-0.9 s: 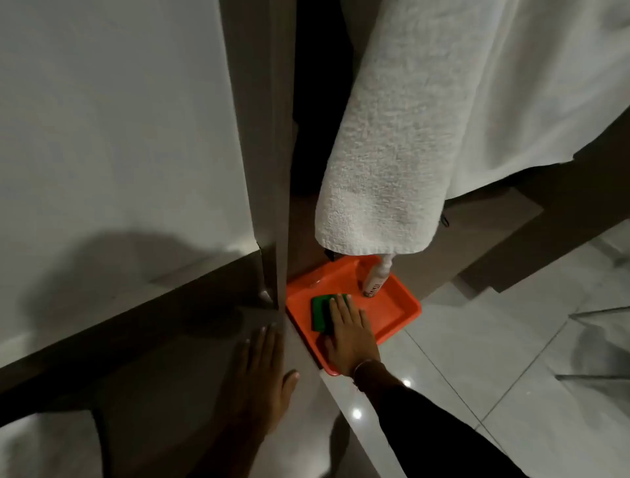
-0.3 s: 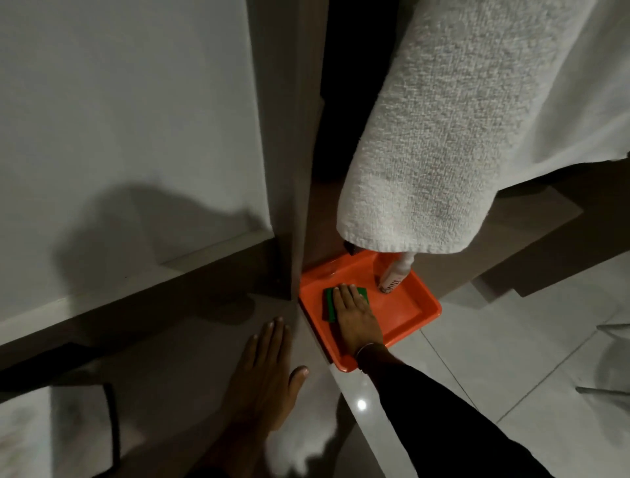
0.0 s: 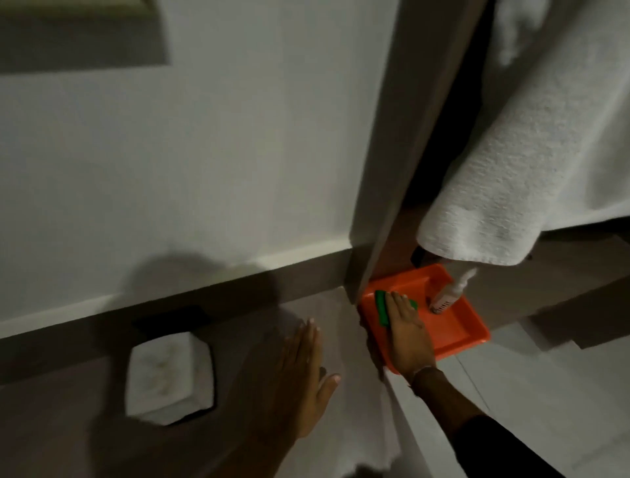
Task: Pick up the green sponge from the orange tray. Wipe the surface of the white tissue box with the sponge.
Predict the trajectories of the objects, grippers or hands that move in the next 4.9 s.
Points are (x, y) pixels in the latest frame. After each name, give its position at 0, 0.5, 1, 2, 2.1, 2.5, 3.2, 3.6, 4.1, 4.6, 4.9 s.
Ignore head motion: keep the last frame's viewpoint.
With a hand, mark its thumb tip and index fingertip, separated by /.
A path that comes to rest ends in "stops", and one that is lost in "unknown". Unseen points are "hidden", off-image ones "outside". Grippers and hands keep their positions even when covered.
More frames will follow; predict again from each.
green sponge: (392, 309) (230, 348) (166, 346) (192, 373) (174, 348) (174, 390) (177, 375) (141, 406) (147, 353) (187, 348) (225, 358)
left hand: (337, 375)/(313, 330) (165, 421)/(108, 368) (188, 411)/(147, 353) (182, 408)/(139, 357) (180, 403)/(136, 354) (181, 407)/(152, 356) (184, 413)/(155, 360) (175, 411)/(157, 373) (178, 409)/(144, 362) (176, 415)/(143, 358) (139, 388)/(117, 343)
right hand: (386, 328)/(388, 294) (247, 366)/(232, 326) (172, 362)/(151, 324) (210, 374)/(169, 351) (189, 357)/(156, 331) (198, 398)/(153, 377) (195, 380)/(156, 356) (162, 425)/(118, 406) (150, 382)/(126, 352) (199, 363)/(178, 331) (234, 374)/(225, 334)

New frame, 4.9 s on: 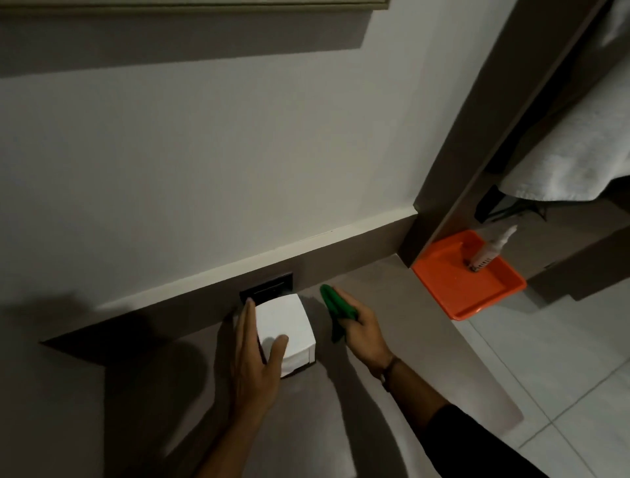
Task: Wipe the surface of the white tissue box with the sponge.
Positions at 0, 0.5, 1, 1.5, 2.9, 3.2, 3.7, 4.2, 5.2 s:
green sponge: (337, 310) (363, 358) (337, 332) (334, 340) (330, 343) (329, 341) (325, 353) (319, 365) (315, 335)
left hand: (288, 334)/(250, 303) (314, 315)/(309, 291) (320, 319)/(326, 295) (319, 320)/(325, 296) (314, 325)/(323, 299) (318, 322)/(327, 297) (319, 320)/(324, 296) (318, 320)/(325, 295) (288, 318)/(278, 300)
right hand: (346, 323)/(334, 289) (367, 369)/(373, 335) (330, 346)/(335, 316) (333, 347)/(339, 323) (333, 332)/(328, 330) (326, 342)/(330, 317) (324, 345)/(321, 333) (325, 352)/(318, 347) (308, 333)/(303, 326)

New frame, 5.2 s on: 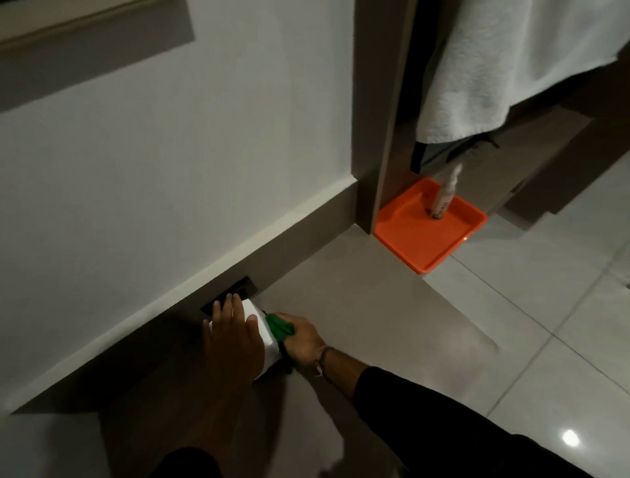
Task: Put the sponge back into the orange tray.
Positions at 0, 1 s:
green sponge: (280, 329) (410, 228)
left hand: (248, 321)/(238, 305) (383, 275)/(363, 257)
right hand: (272, 330)/(267, 323) (402, 240)/(398, 228)

